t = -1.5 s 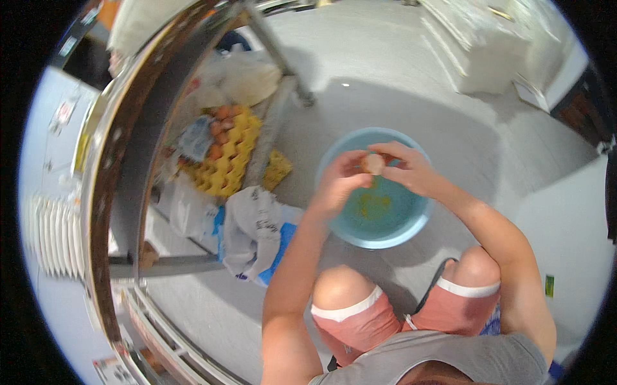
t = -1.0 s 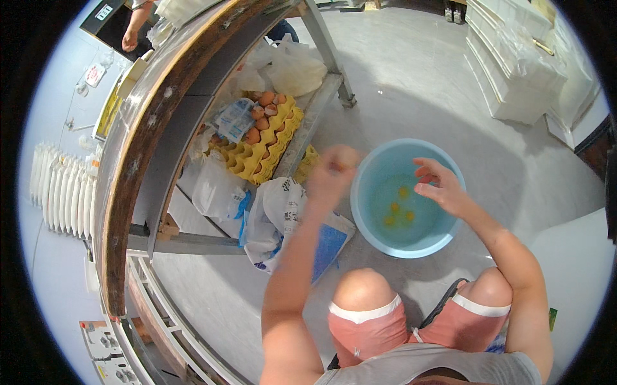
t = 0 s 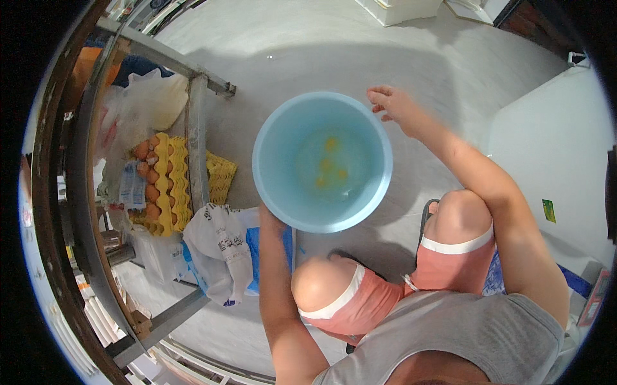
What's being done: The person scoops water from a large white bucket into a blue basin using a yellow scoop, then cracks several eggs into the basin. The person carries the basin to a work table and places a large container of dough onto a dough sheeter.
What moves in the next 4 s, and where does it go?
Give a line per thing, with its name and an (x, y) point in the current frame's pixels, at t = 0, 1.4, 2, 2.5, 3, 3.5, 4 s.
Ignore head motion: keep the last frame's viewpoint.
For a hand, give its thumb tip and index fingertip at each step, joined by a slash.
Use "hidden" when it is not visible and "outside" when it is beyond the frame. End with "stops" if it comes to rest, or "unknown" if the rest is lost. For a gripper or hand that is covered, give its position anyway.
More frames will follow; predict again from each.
light blue plastic basin: (322, 162) (336, 214) outside outside (132, 383) (97, 329) (91, 290)
left hand: (263, 181)/(282, 176) outside outside outside outside (150, 372)/(152, 373) (126, 345)/(130, 346)
right hand: (368, 93)/(367, 93) (310, 214)/(341, 226) outside outside outside (96, 342)/(100, 336) (87, 303)/(91, 296)

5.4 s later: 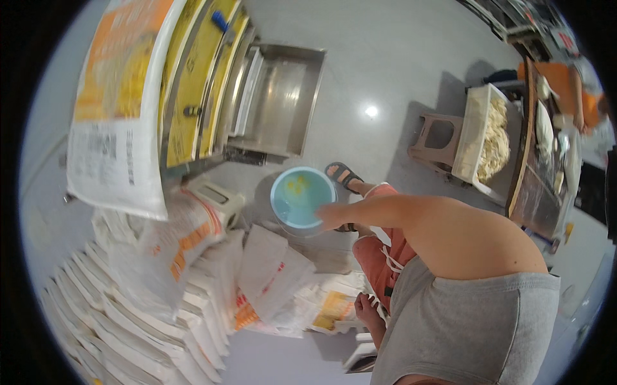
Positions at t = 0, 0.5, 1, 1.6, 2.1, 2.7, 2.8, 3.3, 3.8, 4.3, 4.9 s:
white rectangular tub for dough scraps: (487, 142) (487, 142) (487, 142) (487, 142) (473, 138) (480, 134) (477, 136) (467, 101) outside outside hidden
pile of pale dough scraps: (495, 141) (495, 141) (495, 141) (495, 141) (476, 139) (480, 135) (476, 138) (462, 104) outside hidden hidden
left hand: (362, 296)/(363, 294) (320, 285)/(316, 285) (340, 204)/(333, 205) (420, 115)/(408, 110) (477, 78)/(465, 71) (484, 96)/(479, 107) (476, 99)/(472, 110) (415, 64)/(416, 78) outside outside unknown
right hand: (323, 229)/(319, 216) (427, 195)/(431, 190) (457, 195)/(459, 192) (473, 182)/(472, 188) (468, 194)/(459, 207) (470, 205)/(468, 211) (465, 211)/(462, 217) (485, 167)/(481, 172) unknown

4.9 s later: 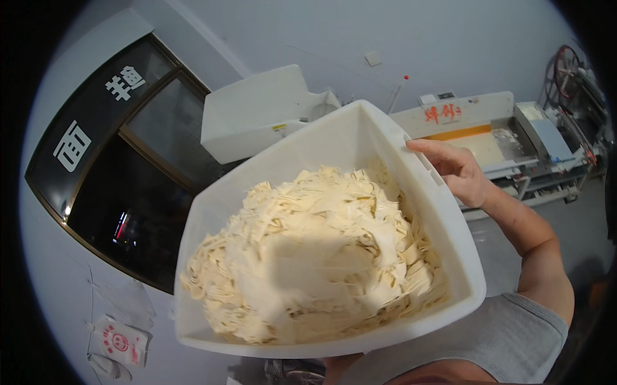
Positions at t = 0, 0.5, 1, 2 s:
white rectangular tub for dough scraps: (328, 241) (257, 170) (232, 147) (238, 105)
pile of pale dough scraps: (313, 255) (247, 157) (234, 106) (276, 107)
left hand: (324, 313)/(333, 304) (250, 231)/(256, 226) (192, 142)/(197, 138) (258, 121)/(244, 110)
right hand: (435, 182)/(405, 147) (299, 100)/(295, 91) (276, 110)/(280, 105) (266, 84)/(265, 96)

